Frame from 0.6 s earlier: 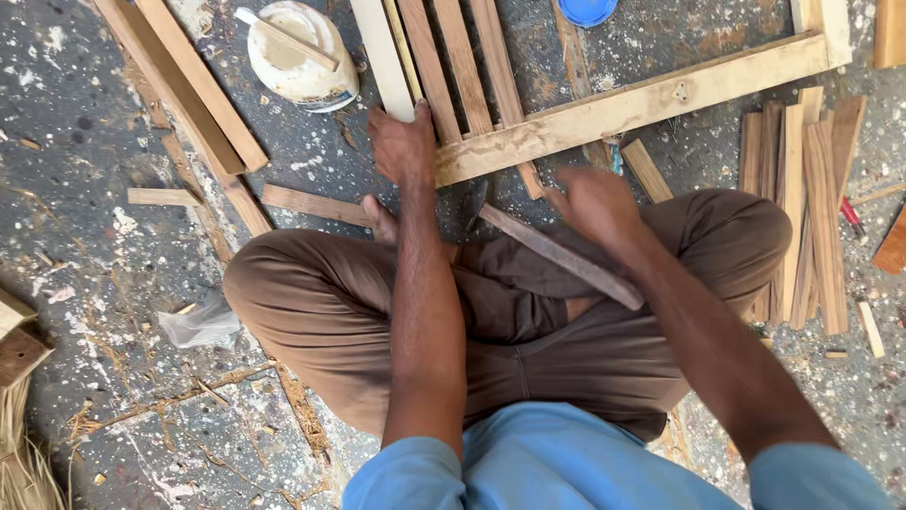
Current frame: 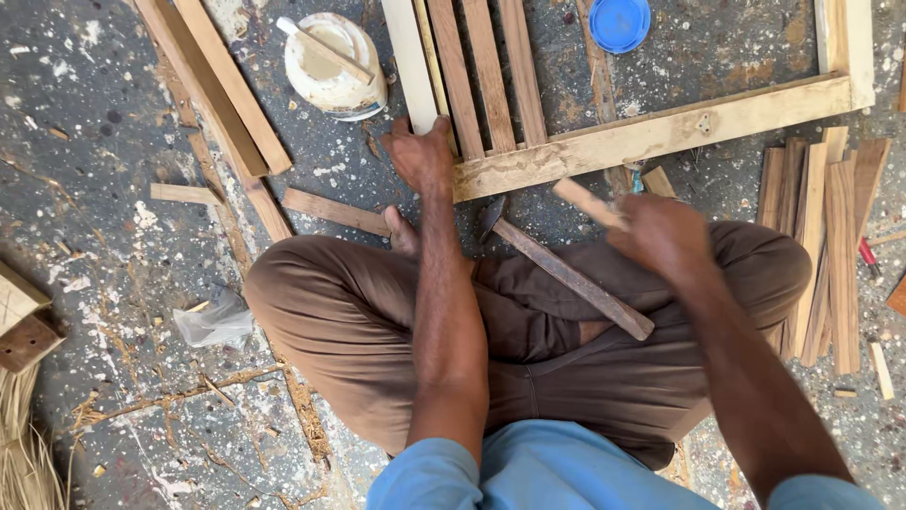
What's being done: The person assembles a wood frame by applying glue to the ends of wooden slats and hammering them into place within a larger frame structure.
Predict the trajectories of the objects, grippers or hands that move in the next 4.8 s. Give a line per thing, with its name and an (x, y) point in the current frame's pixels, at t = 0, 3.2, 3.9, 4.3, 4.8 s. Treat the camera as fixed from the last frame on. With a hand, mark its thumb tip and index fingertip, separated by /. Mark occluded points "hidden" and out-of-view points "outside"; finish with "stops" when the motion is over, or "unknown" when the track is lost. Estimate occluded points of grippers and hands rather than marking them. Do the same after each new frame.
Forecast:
hammer with wooden handle: (559, 269) (535, 7) (669, 36) (665, 19) (665, 19)
short wooden spacer block: (592, 205) hidden outside (492, 53) outside
large wooden frame with slats: (616, 142) (612, 116) (612, 116) (612, 116) (590, 145)
right hand: (610, 235)/(627, 217) outside (664, 28)/(679, 12) (497, 107)/(487, 59) (553, 39)/(560, 17)

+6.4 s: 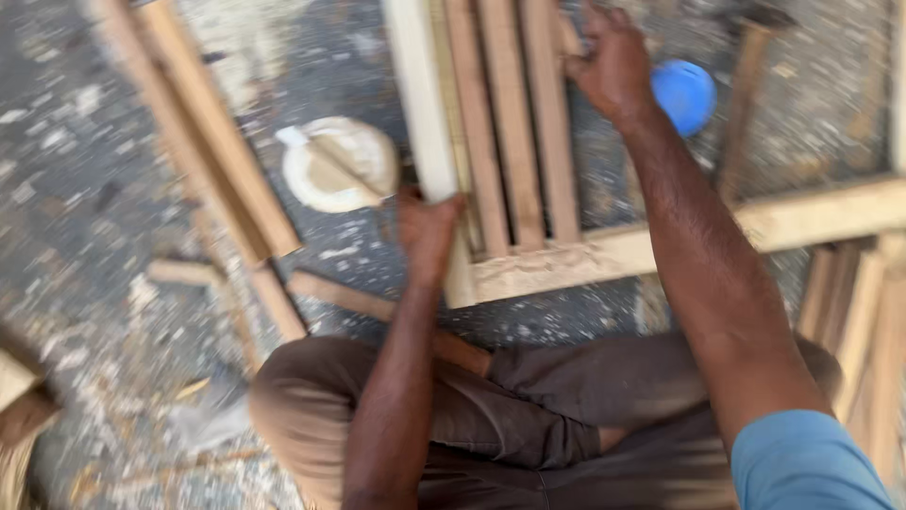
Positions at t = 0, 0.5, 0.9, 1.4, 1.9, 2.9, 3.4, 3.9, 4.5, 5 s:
hammer with wooden handle: (745, 99) (745, 99) (745, 99) (745, 99) (745, 99) (747, 118) (742, 124) (743, 115) (774, 83) (727, 47)
left hand: (460, 194)/(406, 187) (543, 208)/(520, 207) (546, 222)/(531, 218) (554, 229)/(542, 225) (694, 298)/(731, 290) outside outside outside outside outside
right hand: (568, 59)/(579, 1) (811, 299)/(817, 294) (749, 290)/(754, 281) (751, 288)/(754, 281) (724, 267)/(731, 238) (704, 168)/(751, 125) (710, 161)/(758, 118) (722, 148)/(725, 139) (734, 136)/(751, 115) (696, 97)/(717, 65)

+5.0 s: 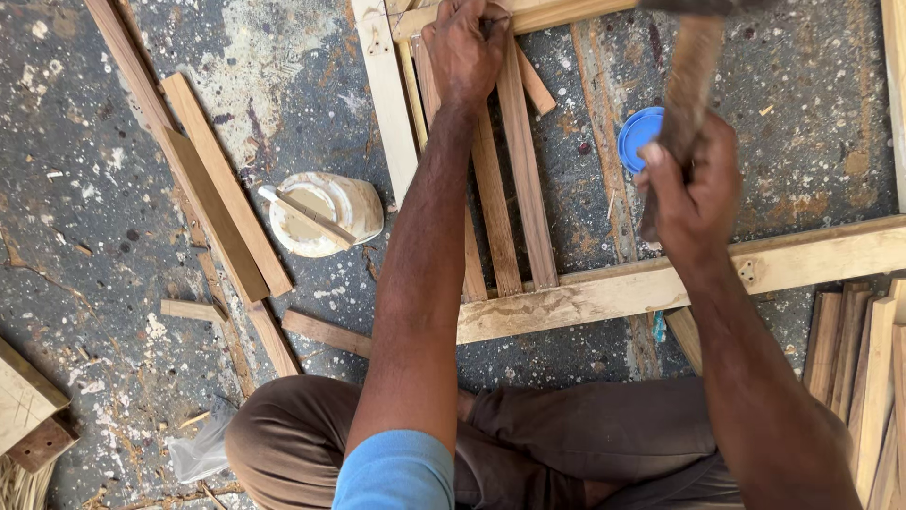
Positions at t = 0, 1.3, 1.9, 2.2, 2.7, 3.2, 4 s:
hammer with wooden handle: (685, 99) (572, 46) (567, 54) (567, 48) (538, 56) (565, 55) (542, 47)
left hand: (501, 20)/(499, 9) (502, 36)/outside (514, 61)/(429, 4) (514, 61)/(430, 3) (515, 58)/(438, 9) (513, 57)/(434, 9) (515, 47)/outside
right hand: (653, 150)/(674, 118) (578, 96)/(595, 60) (559, 103)/(576, 65) (561, 98)/(580, 60) (552, 93)/(563, 51) (558, 92)/(570, 56) (552, 90)/(561, 47)

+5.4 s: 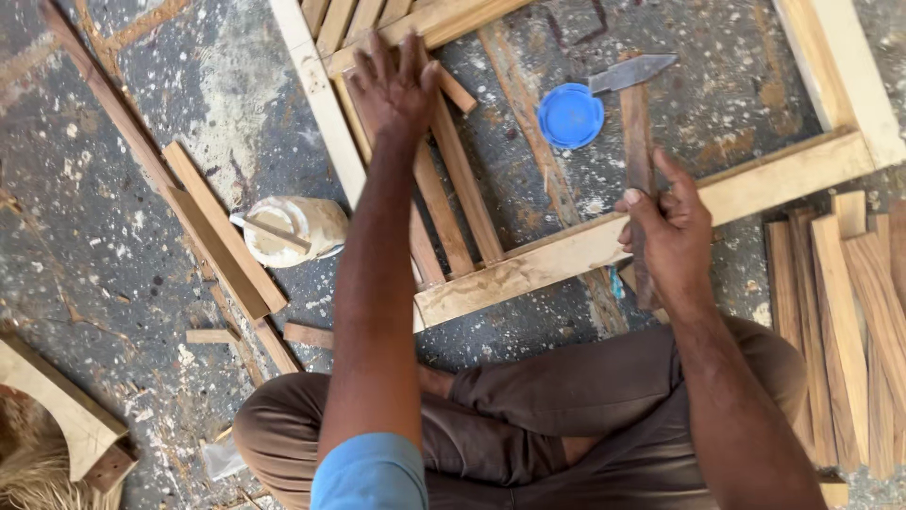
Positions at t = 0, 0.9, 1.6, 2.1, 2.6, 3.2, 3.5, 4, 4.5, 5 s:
hammer with wooden handle: (638, 163) (762, 118) (746, 135) (704, 144) (665, 165) (650, 171) (627, 164) (460, 60) (461, 57) (448, 47)
left hand: (437, 70)/(409, 36) (747, 263)/(749, 250) (745, 283)/(750, 278) (422, 116)/(422, 127) (405, 44)/(408, 48) (413, 44)/(414, 48) (417, 41)/(415, 44) (414, 39)/(387, 8) (412, 41)/(394, 19) (439, 70)/(364, 23)
right hand: (630, 201)/(656, 155) (720, 197)/(786, 138) (715, 187)/(762, 130) (684, 167)/(727, 117) (652, 193)/(685, 147) (639, 202)/(667, 156) (618, 204)/(647, 150) (487, 104)/(479, 59) (493, 91)/(480, 52) (479, 92)/(467, 52)

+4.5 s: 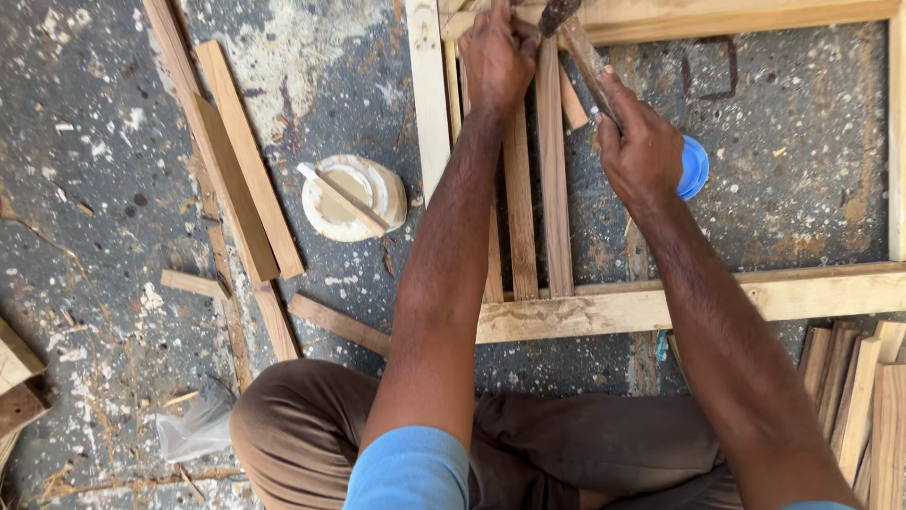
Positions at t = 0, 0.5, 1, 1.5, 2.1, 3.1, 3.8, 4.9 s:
hammer with wooden handle: (590, 71) (606, 58) (584, 61) (594, 58) (572, 77) (591, 65) (722, 246) (792, 283)
left hand: (528, 37)/(523, 8) (547, 75)/(497, 2) (551, 66)/outside (553, 73)/(469, 4) (552, 72)/(474, 8) (555, 72)/(482, 7) (545, 77)/(533, 35) (712, 364)/(716, 364)
right hand: (609, 115)/(613, 73) (615, 113)/(629, 70) (597, 106)/(603, 72) (600, 97)/(608, 57) (583, 117)/(593, 74) (591, 109)/(607, 69) (701, 276)/(739, 238) (742, 344)/(806, 315)

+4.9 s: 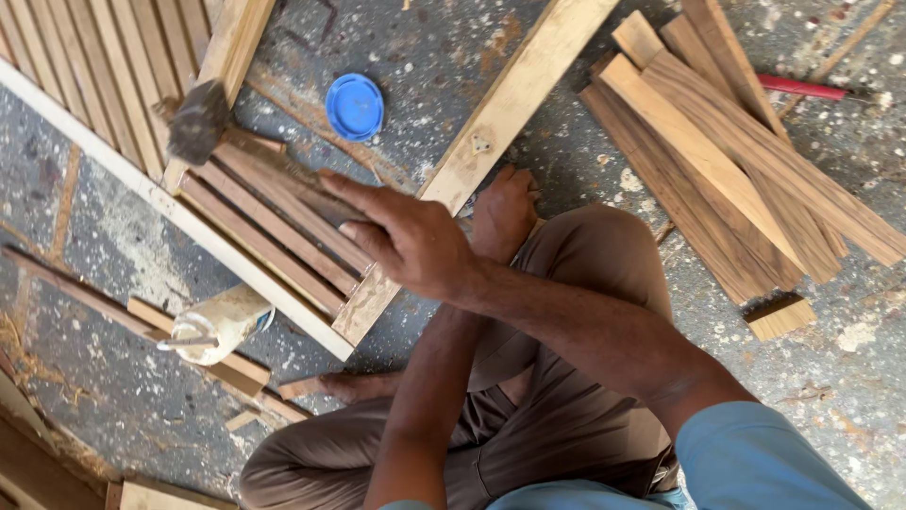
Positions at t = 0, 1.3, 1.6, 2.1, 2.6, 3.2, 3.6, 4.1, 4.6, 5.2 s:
hammer with wooden handle: (283, 173) (355, 128) (355, 138) (334, 151) (188, 108) (195, 105) (156, 107) (175, 105) (161, 110) (185, 92)
left hand: (531, 192)/(532, 189) (189, 115)/(180, 118) (188, 116)/(193, 126) (191, 113)/(185, 115) (183, 111)/(165, 112) (187, 108)/(172, 110) (205, 113)/(124, 130) (200, 111)/(120, 130) (200, 112)/(127, 131) (200, 110)/(129, 131)
right hand: (342, 230)/(329, 178) (375, 168)/(372, 118) (373, 176)/(369, 127) (355, 189)/(344, 140) (225, 126)/(192, 94) (225, 119)/(196, 91) (188, 123)/(149, 102) (216, 120)/(180, 94) (205, 129)/(163, 107) (223, 114)/(187, 94)

